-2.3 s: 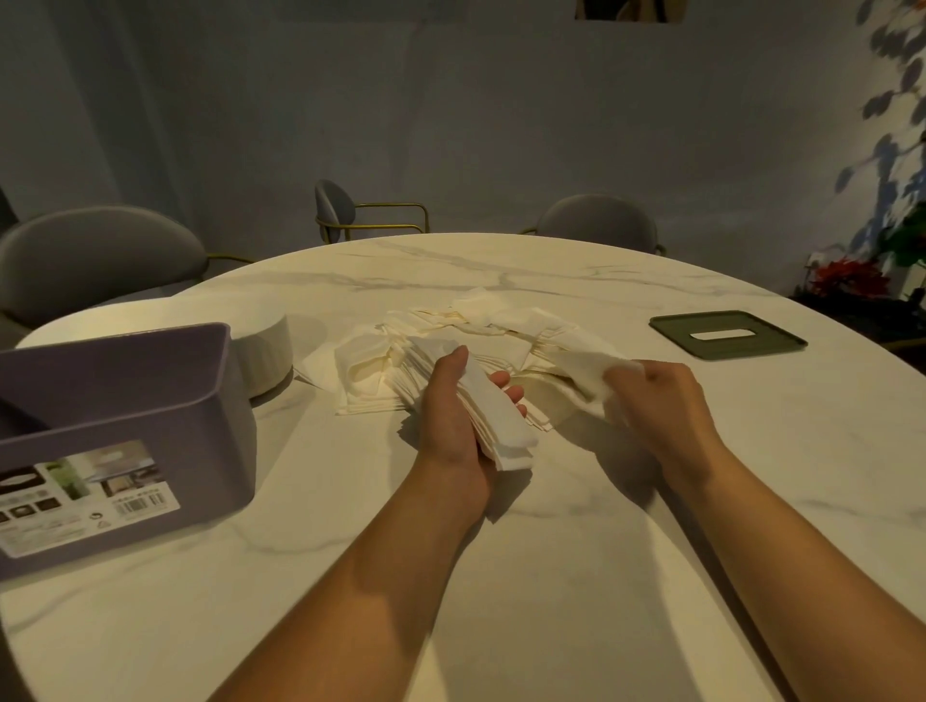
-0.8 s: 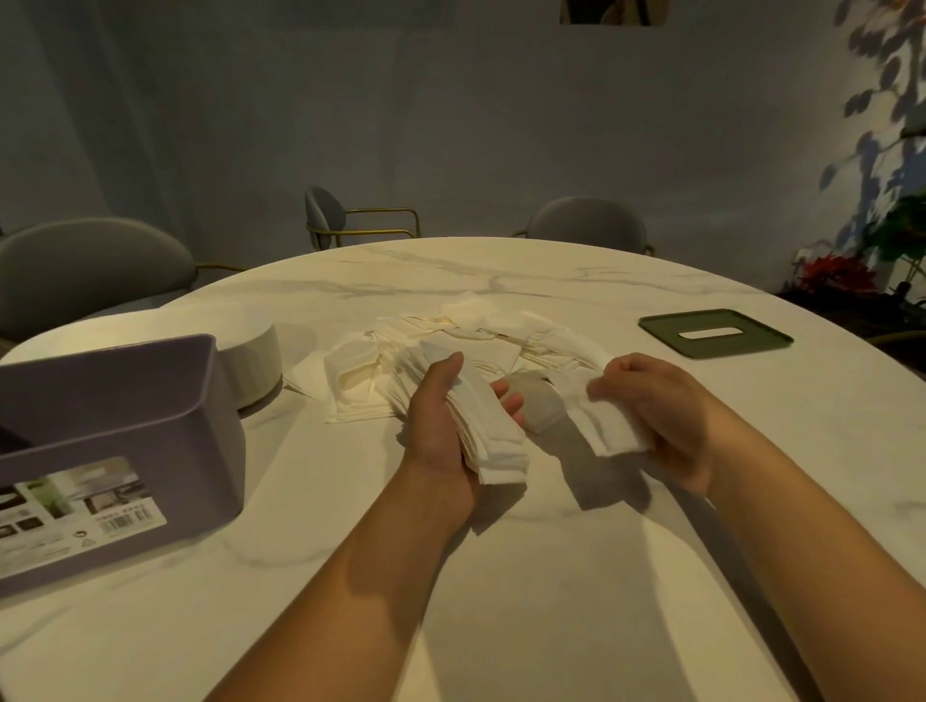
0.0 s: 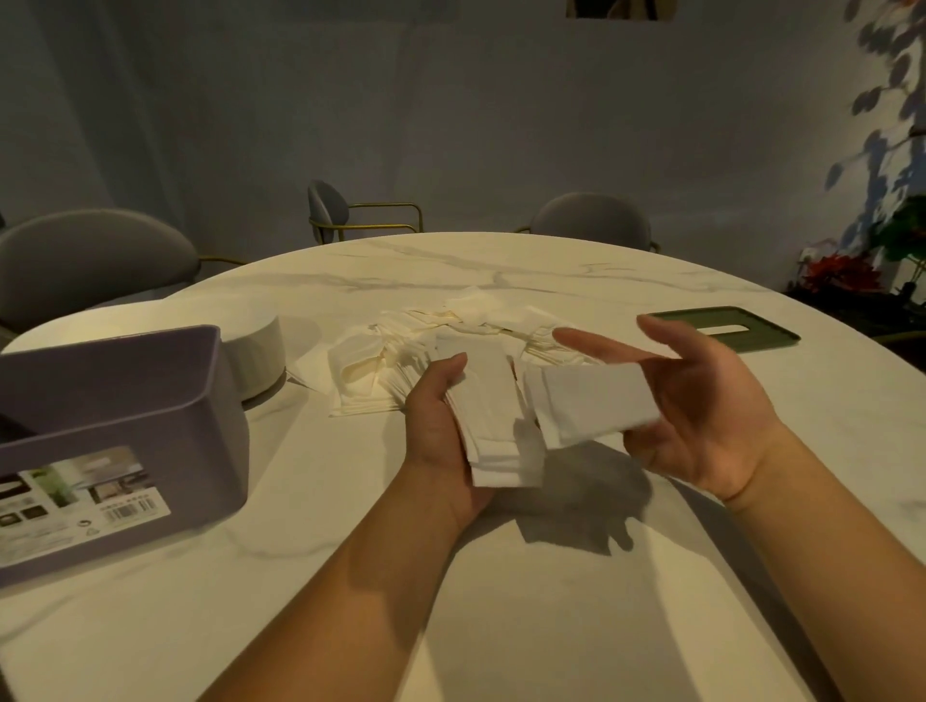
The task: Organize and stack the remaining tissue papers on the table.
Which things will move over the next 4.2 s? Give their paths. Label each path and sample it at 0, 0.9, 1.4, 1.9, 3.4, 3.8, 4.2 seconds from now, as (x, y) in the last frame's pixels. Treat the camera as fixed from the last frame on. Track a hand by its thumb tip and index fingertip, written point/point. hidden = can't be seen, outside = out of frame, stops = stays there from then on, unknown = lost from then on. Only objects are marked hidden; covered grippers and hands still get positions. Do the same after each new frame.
stack of white tissues: (493, 412) (507, 418) (514, 422) (505, 422) (454, 407) (502, 431) (489, 419)
left hand: (474, 354)/(512, 352) (505, 363)/(536, 368) (506, 363)/(554, 373) (494, 362)/(535, 374) (411, 336)/(453, 347) (503, 360)/(529, 375) (455, 325)/(520, 350)
right hand: (629, 319)/(554, 331) (537, 384)/(546, 394) (547, 383)/(531, 382) (596, 364)/(593, 361) (560, 382)/(573, 357) (584, 331)/(585, 320) (504, 394)/(491, 381)

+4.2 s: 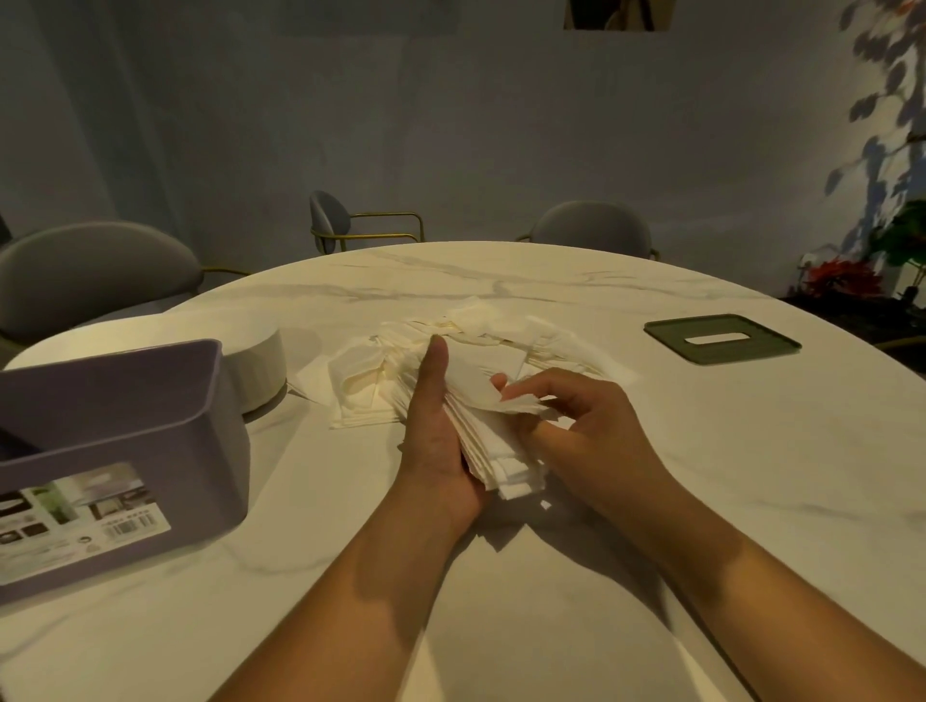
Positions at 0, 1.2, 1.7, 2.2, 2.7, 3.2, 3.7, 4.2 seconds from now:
stack of white tissues: (489, 431) (545, 463) (549, 463) (555, 474) (551, 469) (551, 469) (552, 469) (553, 479)
left hand: (454, 338)/(519, 361) (527, 464)/(489, 361) (528, 475)/(481, 362) (519, 468)/(519, 390) (507, 457)/(499, 394) (521, 469)/(505, 384) (531, 472)/(497, 362) (518, 469)/(500, 385)
right hand: (504, 407)/(491, 393) (550, 434)/(569, 373) (556, 456)/(593, 369) (580, 417)/(589, 380) (626, 393)/(614, 392) (607, 423)/(603, 427) (562, 473)/(599, 364) (564, 473)/(569, 404)

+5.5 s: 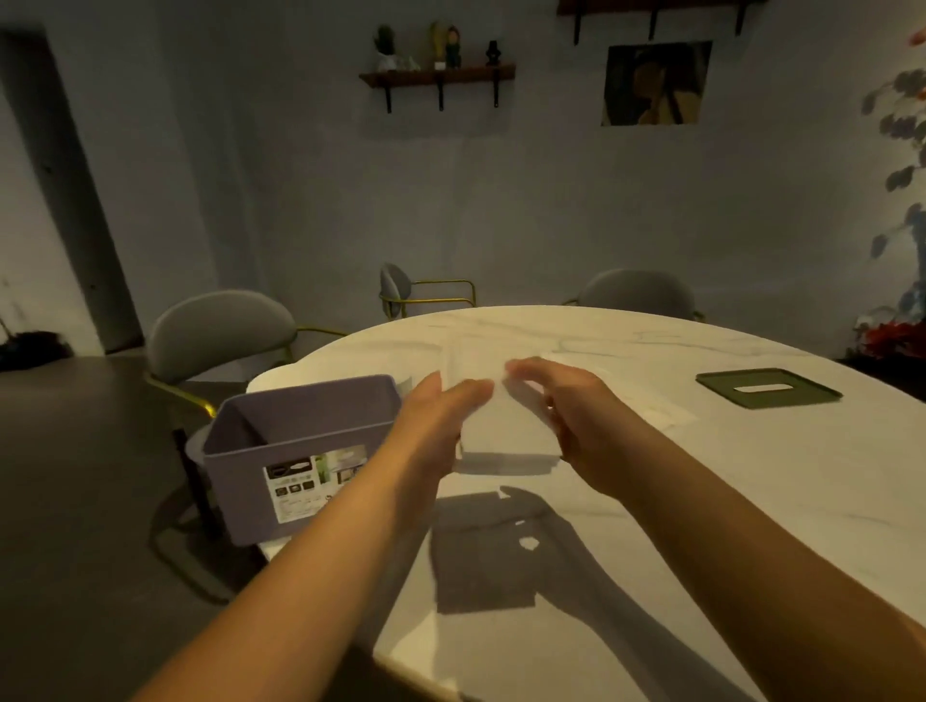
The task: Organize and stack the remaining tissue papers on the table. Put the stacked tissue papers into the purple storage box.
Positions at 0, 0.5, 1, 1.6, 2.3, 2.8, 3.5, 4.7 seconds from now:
stack of white tissues: (502, 407) (358, 371) (302, 414) (303, 433) (310, 432) stops
stack of white tissues: hidden hidden hidden hidden hidden (619, 407) (623, 397) (635, 435)
left hand: (492, 373)/(491, 365) (272, 362)/(288, 347) (236, 392)/(241, 374) (235, 392)/(249, 384) (496, 351)/(498, 344) (551, 406)/(550, 410) (562, 399)/(558, 368) (562, 408)/(574, 391)
right hand: (498, 358)/(507, 365) (345, 357)/(365, 350) (297, 426)/(317, 416) (306, 445)/(326, 440) (541, 352)/(538, 365) (641, 440)/(642, 437) (646, 407)/(631, 396) (654, 460)/(634, 408)

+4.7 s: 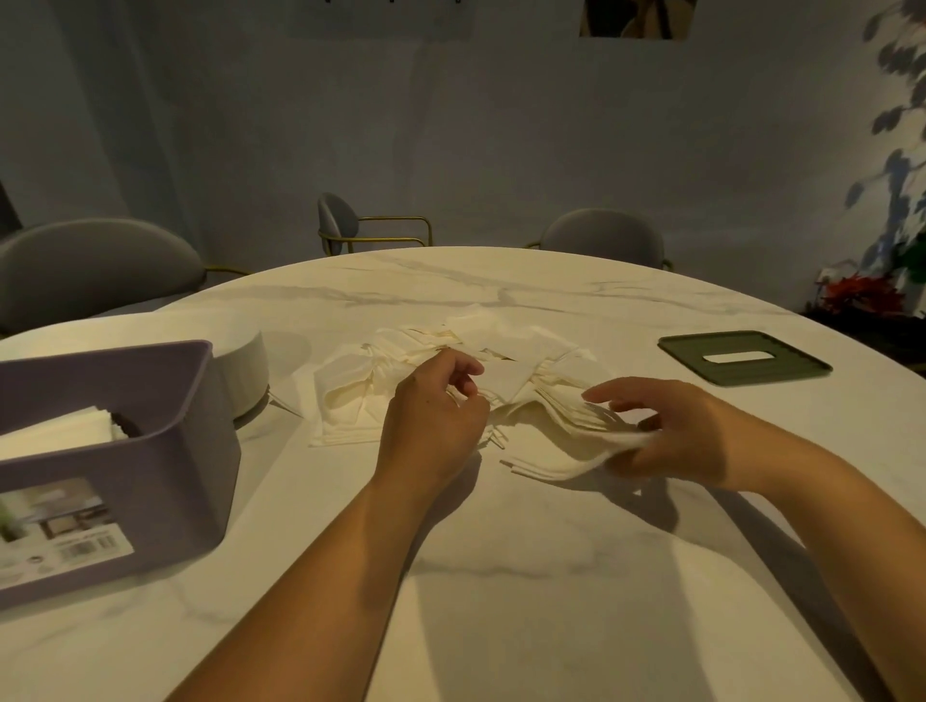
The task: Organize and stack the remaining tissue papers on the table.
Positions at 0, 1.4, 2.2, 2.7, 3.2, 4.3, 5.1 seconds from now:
stack of white tissues: (570, 431) (570, 352) (462, 408) (568, 474) (553, 468) (498, 410) (511, 415)
left hand: (472, 390)/(487, 368) (502, 339)/(552, 375) (406, 352)/(458, 342) (515, 364)/(589, 388) (508, 362)/(568, 389) (478, 357)/(502, 370) (476, 351)/(530, 362)
right hand: (593, 468)/(573, 392) (580, 373)/(571, 362) (572, 400)/(545, 391) (589, 371)/(591, 364) (549, 403)/(534, 395) (649, 316)/(663, 304) (553, 406)/(537, 376)

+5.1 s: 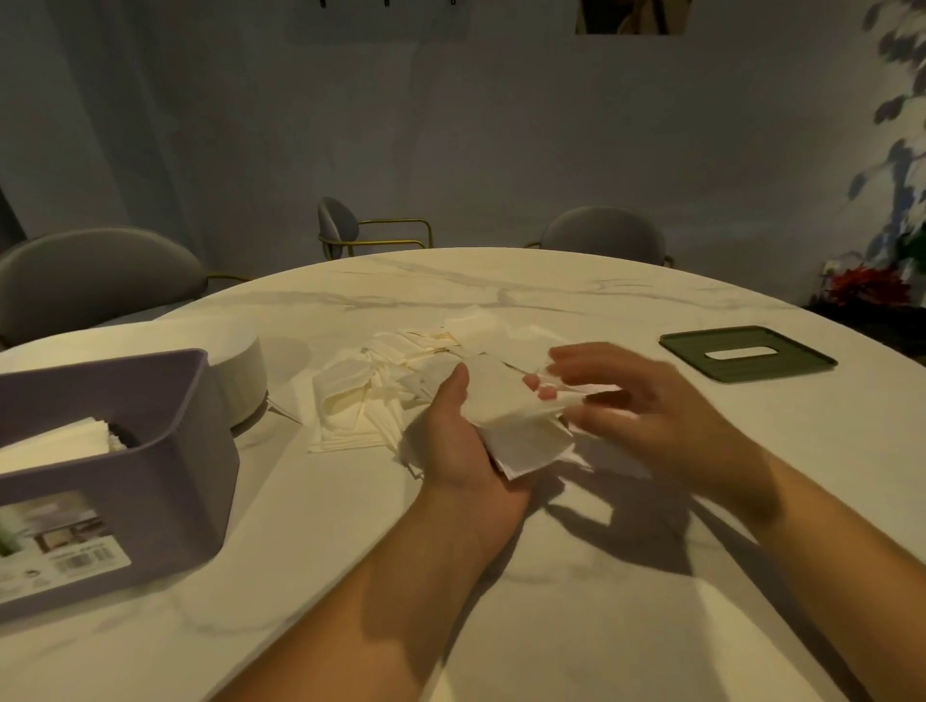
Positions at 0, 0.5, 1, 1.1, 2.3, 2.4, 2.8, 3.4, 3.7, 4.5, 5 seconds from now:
stack of white tissues: (509, 417) (458, 409) (471, 412) (477, 415) (513, 423) (515, 423) (513, 424) (520, 429) (508, 429) (544, 387) (555, 445)
left hand: (473, 353)/(528, 363) (406, 353)/(464, 356) (425, 355)/(481, 362) (431, 352)/(482, 359) (475, 358)/(513, 371) (478, 357)/(518, 370) (481, 356)/(515, 380) (502, 355)/(544, 373) (503, 362)/(527, 370) (521, 384)/(481, 355) (506, 438)/(474, 376)
right hand: (552, 407)/(535, 377) (603, 443)/(619, 435) (654, 383)/(658, 377) (666, 370)/(671, 362) (582, 417)/(578, 393) (584, 415)/(587, 417) (631, 366)/(637, 350) (527, 407)/(528, 373) (519, 426)/(489, 392) (584, 373)/(590, 340) (585, 426)/(608, 378)

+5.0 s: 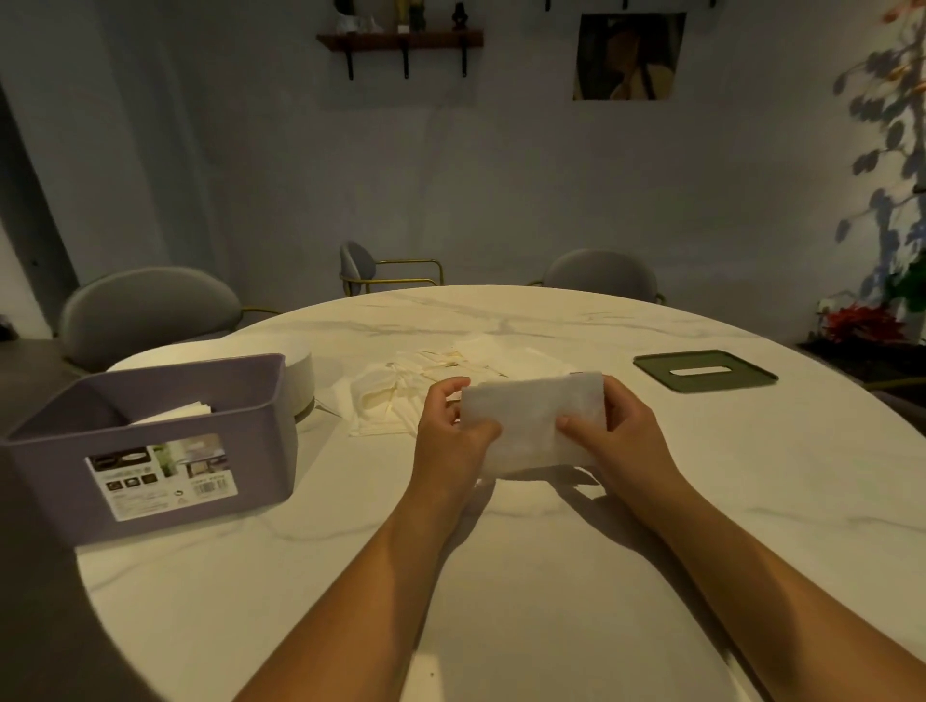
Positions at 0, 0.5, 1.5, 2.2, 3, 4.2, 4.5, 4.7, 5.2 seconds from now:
stack of white tissues: (532, 423) (532, 432) (532, 439) (540, 437) (543, 446) (552, 445) (546, 448) (534, 442) (537, 437)
left hand: (497, 418)/(475, 374) (513, 436)/(493, 362) (515, 450)/(501, 369) (523, 440)/(527, 396) (517, 426)/(518, 403) (529, 439)/(520, 406) (525, 439)/(503, 406) (518, 426)/(484, 366) (519, 431)/(514, 384)
right hand: (554, 409)/(568, 374) (552, 419)/(563, 363) (536, 439)/(558, 371) (555, 433)/(554, 397) (565, 407)/(550, 426) (570, 415)/(547, 410) (564, 405)/(537, 417) (542, 436)/(538, 393) (549, 422)/(552, 378)

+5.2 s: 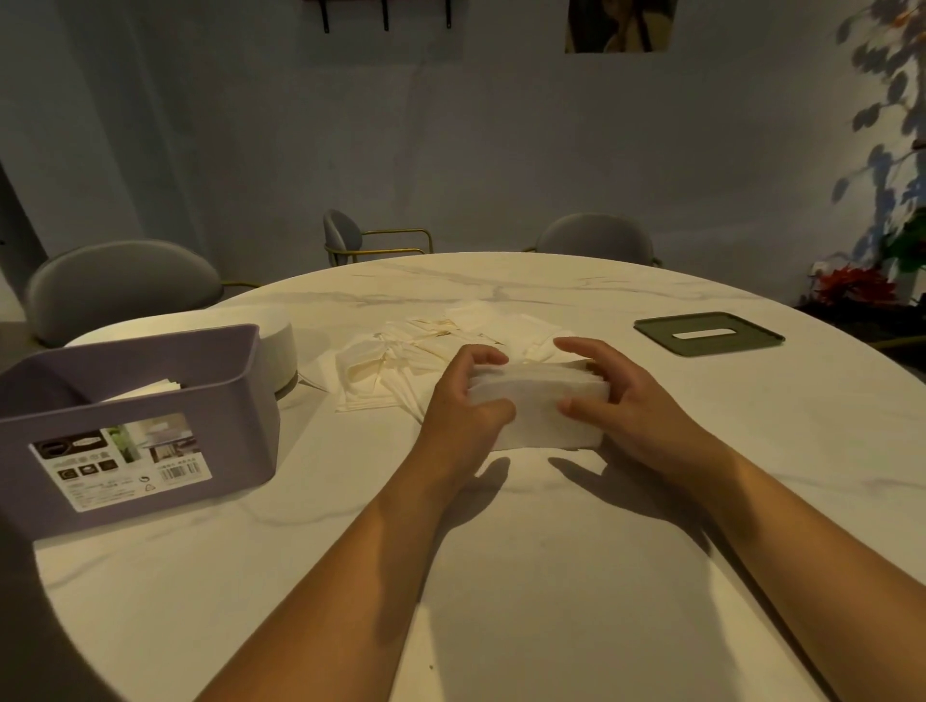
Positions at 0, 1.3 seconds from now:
left hand: (518, 400)/(512, 350) (504, 407)/(498, 372)
right hand: (551, 390)/(554, 342) (568, 382)/(584, 375)

